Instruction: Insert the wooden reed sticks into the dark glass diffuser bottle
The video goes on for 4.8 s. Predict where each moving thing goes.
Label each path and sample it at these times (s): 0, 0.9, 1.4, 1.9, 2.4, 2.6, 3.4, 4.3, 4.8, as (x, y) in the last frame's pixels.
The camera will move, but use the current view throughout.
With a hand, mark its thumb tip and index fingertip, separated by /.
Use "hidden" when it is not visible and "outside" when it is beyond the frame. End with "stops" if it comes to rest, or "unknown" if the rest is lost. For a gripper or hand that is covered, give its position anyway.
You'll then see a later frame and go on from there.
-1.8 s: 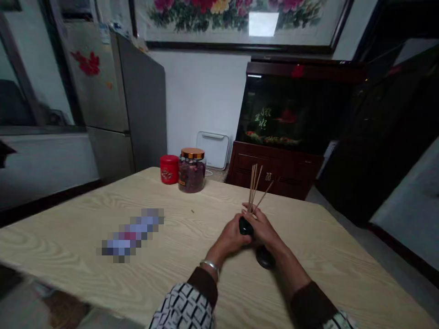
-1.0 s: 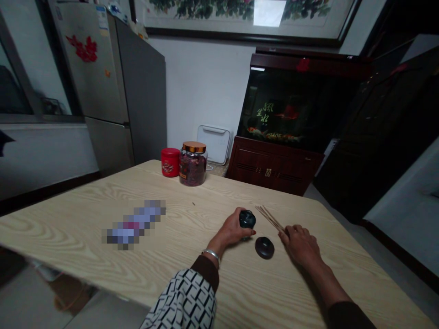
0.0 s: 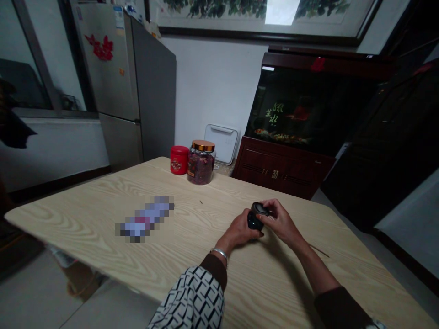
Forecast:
dark glass diffuser bottle: (254, 222) (255, 223) (255, 223) (255, 223) (255, 223) (256, 223) (255, 227) (276, 249) (276, 249)
round dark bottle cap: (260, 209) (259, 209) (259, 210) (259, 211) (259, 211) (259, 211) (259, 212) (283, 227) (283, 227)
left hand: (263, 236)/(257, 215) (262, 237)/(257, 215) (261, 237)/(257, 215) (262, 237)/(257, 216) (262, 237)/(257, 216) (262, 236)/(257, 217) (235, 211)/(234, 214) (239, 154)/(254, 222) (243, 177)/(252, 216)
right hand: (260, 214)/(264, 207) (256, 214)/(256, 204) (256, 209)/(261, 193) (256, 214)/(257, 193) (255, 215)/(256, 207) (254, 215)/(257, 207) (260, 229)/(267, 214) (428, 188)/(398, 254) (355, 200)/(330, 236)

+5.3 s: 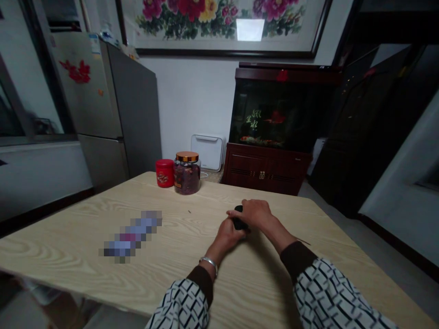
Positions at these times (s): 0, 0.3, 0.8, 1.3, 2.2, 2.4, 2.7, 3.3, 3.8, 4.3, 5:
round dark bottle cap: (240, 211) (239, 211) (239, 209) (243, 203) (256, 252) stops
wooden reed stick: hidden hidden hidden hidden hidden hidden (267, 223) (259, 181) (252, 191) stops
wooden reed stick: hidden hidden hidden hidden hidden hidden hidden hidden hidden (282, 240) (279, 202)
right hand: (231, 212)/(244, 209) (237, 223)/(227, 199) (235, 213)/(238, 198) (241, 210)/(239, 199) (277, 226)/(275, 225) (276, 225)/(275, 227) (276, 225)/(274, 228) (261, 184)/(261, 184) (263, 222)/(265, 225) (279, 244)/(279, 247) (275, 208)/(275, 203)

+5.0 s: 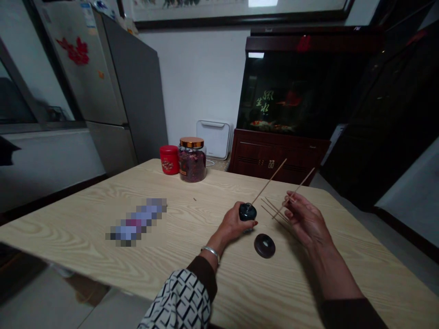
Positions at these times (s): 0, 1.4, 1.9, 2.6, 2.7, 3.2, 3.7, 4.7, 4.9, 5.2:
wooden reed stick: (294, 193) (256, 176) (256, 176) (256, 176) (256, 176) (256, 176) (256, 176) hidden hidden hidden
wooden reed stick: hidden hidden (275, 239) (283, 241) (283, 241) (282, 239) (285, 228) (263, 178) (261, 183) (261, 183)
right hand: (290, 200)/(289, 194) (286, 225)/(286, 228) (280, 209)/(280, 213) (282, 237)/(285, 239) (283, 238)/(284, 240) (284, 237)/(284, 236) (285, 223)/(286, 225) (256, 193)/(258, 194) (274, 199)/(275, 202) (291, 222)/(291, 224)

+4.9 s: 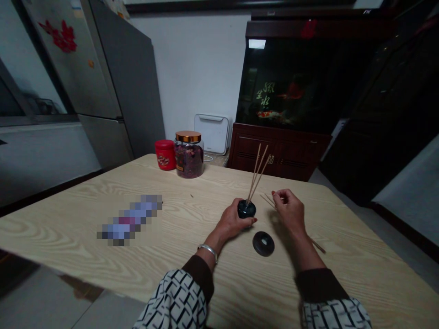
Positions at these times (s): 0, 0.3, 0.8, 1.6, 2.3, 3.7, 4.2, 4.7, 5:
wooden reed stick: hidden (291, 221) (293, 204) (267, 178) (255, 176) hidden hidden hidden hidden
wooden reed stick: hidden hidden hidden hidden (289, 223) (281, 175) (255, 174) hidden hidden
wooden reed stick: hidden hidden hidden hidden hidden (270, 208) (286, 224) (287, 216) (283, 199)
right hand: (274, 196)/(275, 200) (291, 219)/(291, 221) (295, 202)/(295, 204) (260, 190)/(261, 191) (290, 221)/(289, 223) (268, 187)/(269, 185) (287, 221)/(290, 224) (287, 214)/(289, 219) (283, 199)/(284, 194)

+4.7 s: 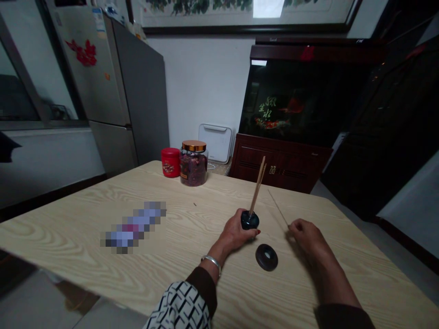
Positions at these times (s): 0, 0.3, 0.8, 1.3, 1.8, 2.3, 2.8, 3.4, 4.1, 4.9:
dark glass diffuser bottle: (249, 221) (249, 221) (249, 221) (249, 221) (248, 221) (249, 218) (253, 219) (271, 222) (271, 222) (252, 208)
bunch of wooden reed sticks: hidden hidden hidden hidden (258, 185) (259, 183) (265, 180) (289, 168) (289, 168) (263, 175)
wooden reed stick: (289, 228) (286, 210) (294, 183) (276, 182) (268, 184) (268, 184) (274, 181) (300, 168) (300, 168) (270, 175)
left hand: (258, 232)/(250, 215) (259, 233)/(250, 215) (260, 233)/(250, 215) (259, 233)/(249, 215) (258, 233)/(250, 215) (250, 232)/(239, 202) (241, 223)/(239, 207) (271, 126)/(253, 53) (247, 201)/(243, 146) (252, 221)/(241, 199)
right hand: (290, 226)/(292, 232) (286, 210)/(287, 205) (274, 195)/(276, 195) (263, 199)/(264, 198) (254, 214)/(255, 208) (248, 221)/(251, 209) unknown

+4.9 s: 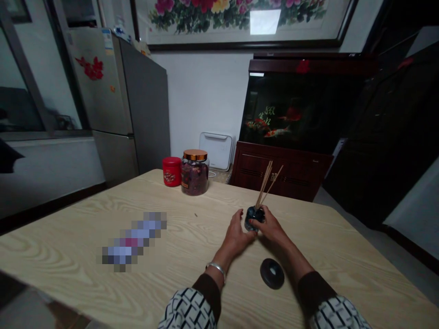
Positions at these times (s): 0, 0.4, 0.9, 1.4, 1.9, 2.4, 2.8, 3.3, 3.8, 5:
dark glass diffuser bottle: (254, 218) (251, 227) stops
round dark bottle cap: (272, 272) (272, 272) (272, 272) (270, 269) (257, 210) (254, 211) (253, 212) stops
bunch of wooden reed sticks: (265, 185) (280, 186) (291, 239) (292, 248) stops
left hand: (255, 233)/(243, 209) (257, 238)/(251, 219) stops
right hand: (251, 219)/(254, 208) (264, 193)/(256, 201) (303, 250)/(306, 256) (275, 288)/(263, 261) (251, 211)/(261, 207) (251, 219)/(250, 208) (244, 208)/(251, 199) (250, 200)/(256, 191) (249, 215)/(254, 209) (249, 221)/(249, 200)

